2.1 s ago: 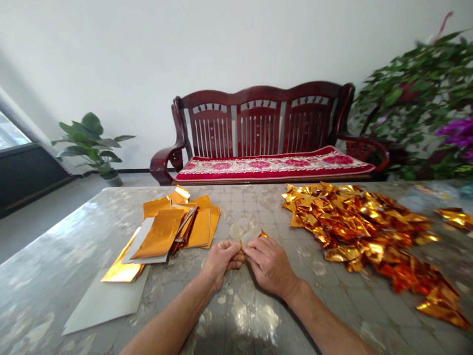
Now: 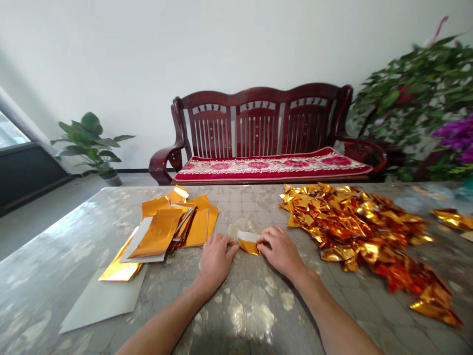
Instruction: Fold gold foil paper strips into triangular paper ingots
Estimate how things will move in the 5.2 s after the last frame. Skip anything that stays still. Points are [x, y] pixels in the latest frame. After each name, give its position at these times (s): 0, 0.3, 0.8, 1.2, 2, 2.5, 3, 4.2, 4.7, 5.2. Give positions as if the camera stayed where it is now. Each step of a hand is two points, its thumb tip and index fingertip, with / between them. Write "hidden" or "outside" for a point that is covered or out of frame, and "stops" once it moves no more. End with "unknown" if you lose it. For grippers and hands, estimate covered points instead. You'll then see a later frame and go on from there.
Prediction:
left hand: [236, 246]/[235, 246] [235, 237]/[236, 242] [241, 239]/[240, 235] [243, 238]/[249, 237] [240, 238]/[238, 241] [249, 237]/[245, 242] [248, 237]/[247, 242] [246, 240]/[242, 243] [237, 249]/[249, 237] [237, 245]/[245, 247]
right hand: [261, 245]/[259, 244] [259, 245]/[259, 244] [259, 245]/[258, 244] [259, 244]/[258, 245] [252, 246]/[248, 250] [256, 242]/[254, 243] [252, 240]/[250, 243] [262, 234]/[254, 230] [281, 235]/[265, 227] [265, 243]/[259, 241]

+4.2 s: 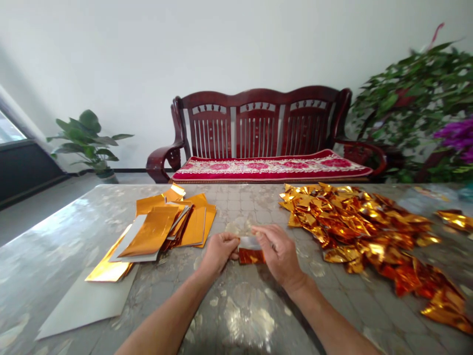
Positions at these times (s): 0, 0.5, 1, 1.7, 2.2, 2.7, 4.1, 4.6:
small folded gold foil paper: [251, 250] [256, 238] [248, 244] [252, 248] [251, 247] [253, 251] [245, 240] [244, 240]
left hand: [245, 239]/[240, 242] [235, 249]/[248, 236] [236, 245]/[244, 247] [246, 245]/[246, 249] [242, 245]/[245, 235] [244, 249]/[244, 244] [232, 249]/[243, 251] [231, 247]/[240, 250]
right hand: [262, 232]/[253, 228] [282, 234]/[264, 226] [265, 243]/[259, 241] [261, 245]/[261, 248] [261, 245]/[257, 238] [262, 247]/[259, 240] [247, 247]/[250, 251] [249, 242]/[249, 247]

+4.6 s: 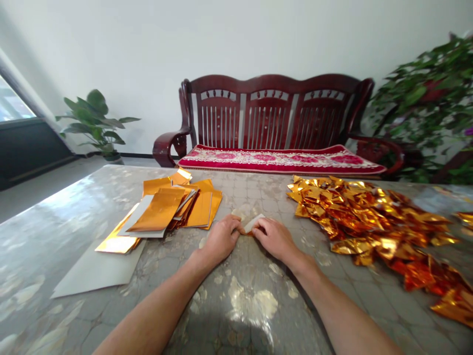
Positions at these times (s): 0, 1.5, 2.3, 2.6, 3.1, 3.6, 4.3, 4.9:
left hand: [237, 232]/[245, 235] [238, 239]/[249, 239] [242, 243]/[246, 245] [242, 242]/[244, 245] [256, 243]/[259, 243] [251, 241]/[254, 244] [239, 236]/[245, 241] [243, 232]/[241, 236]
right hand: [255, 228]/[254, 233] [251, 231]/[253, 233] [258, 228]/[259, 231] [259, 229]/[258, 226] [266, 225]/[261, 221] [268, 226]/[264, 227] [258, 235]/[261, 239] [258, 235]/[255, 223]

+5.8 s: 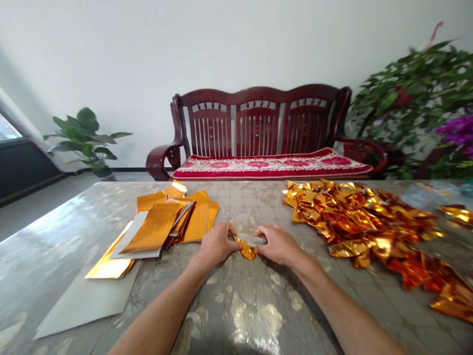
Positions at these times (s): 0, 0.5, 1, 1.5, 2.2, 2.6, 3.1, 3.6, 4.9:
small folded gold foil paper: [248, 247] [247, 249] [248, 250] [249, 252] [249, 253] [248, 253] [249, 252] [250, 255] [255, 237]
left hand: [239, 243]/[233, 235] [238, 244]/[232, 235] [237, 244]/[236, 239] [240, 244]/[240, 242] [234, 244]/[240, 249] [236, 245]/[237, 253] [236, 255]/[237, 257] [240, 259]/[242, 258] [244, 245]/[247, 252]
right hand: [259, 247]/[258, 241] [256, 247]/[256, 242] [257, 246]/[257, 246] [260, 245]/[255, 245] [257, 244]/[252, 247] [258, 247]/[252, 248] [268, 250]/[257, 256] [263, 244]/[260, 245] [256, 240]/[258, 251]

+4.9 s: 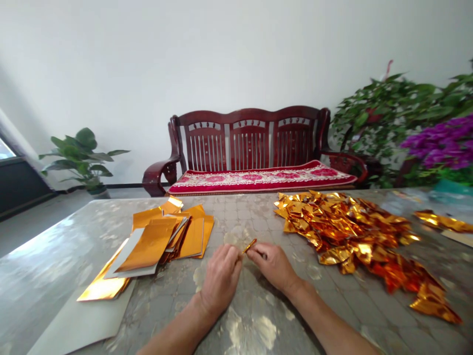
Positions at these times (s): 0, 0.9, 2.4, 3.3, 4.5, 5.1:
small folded gold foil paper: [248, 248] [249, 273] [237, 254] [247, 261] [247, 262] [240, 246]
left hand: [238, 256]/[241, 263] [249, 252]/[248, 247] [231, 242]/[228, 247] [246, 250]/[239, 254] [245, 251]/[240, 256] [232, 239]/[227, 246]
right hand: [249, 251]/[251, 262] [245, 256]/[249, 271] [251, 247]/[251, 255] [248, 247]/[245, 252] [247, 251]/[248, 258] [254, 242]/[254, 233]

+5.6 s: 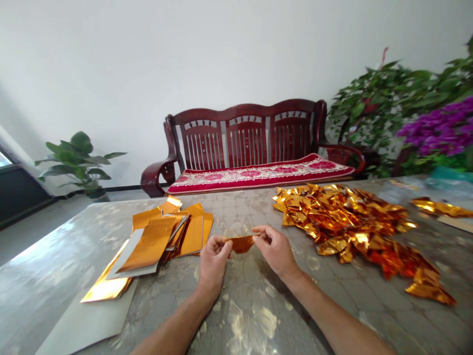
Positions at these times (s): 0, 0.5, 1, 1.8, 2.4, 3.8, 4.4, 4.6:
left hand: [233, 240]/[228, 244] [232, 240]/[226, 243] [234, 241]/[228, 244] [235, 242]/[230, 240] [235, 243]/[230, 240] [235, 242]/[235, 238] stops
right hand: [255, 236]/[252, 232] [257, 237]/[250, 233] [254, 235]/[252, 235] [255, 240]/[253, 240] [252, 246]/[250, 250] [249, 242]/[242, 245] [250, 241]/[243, 241] [249, 240]/[242, 239]

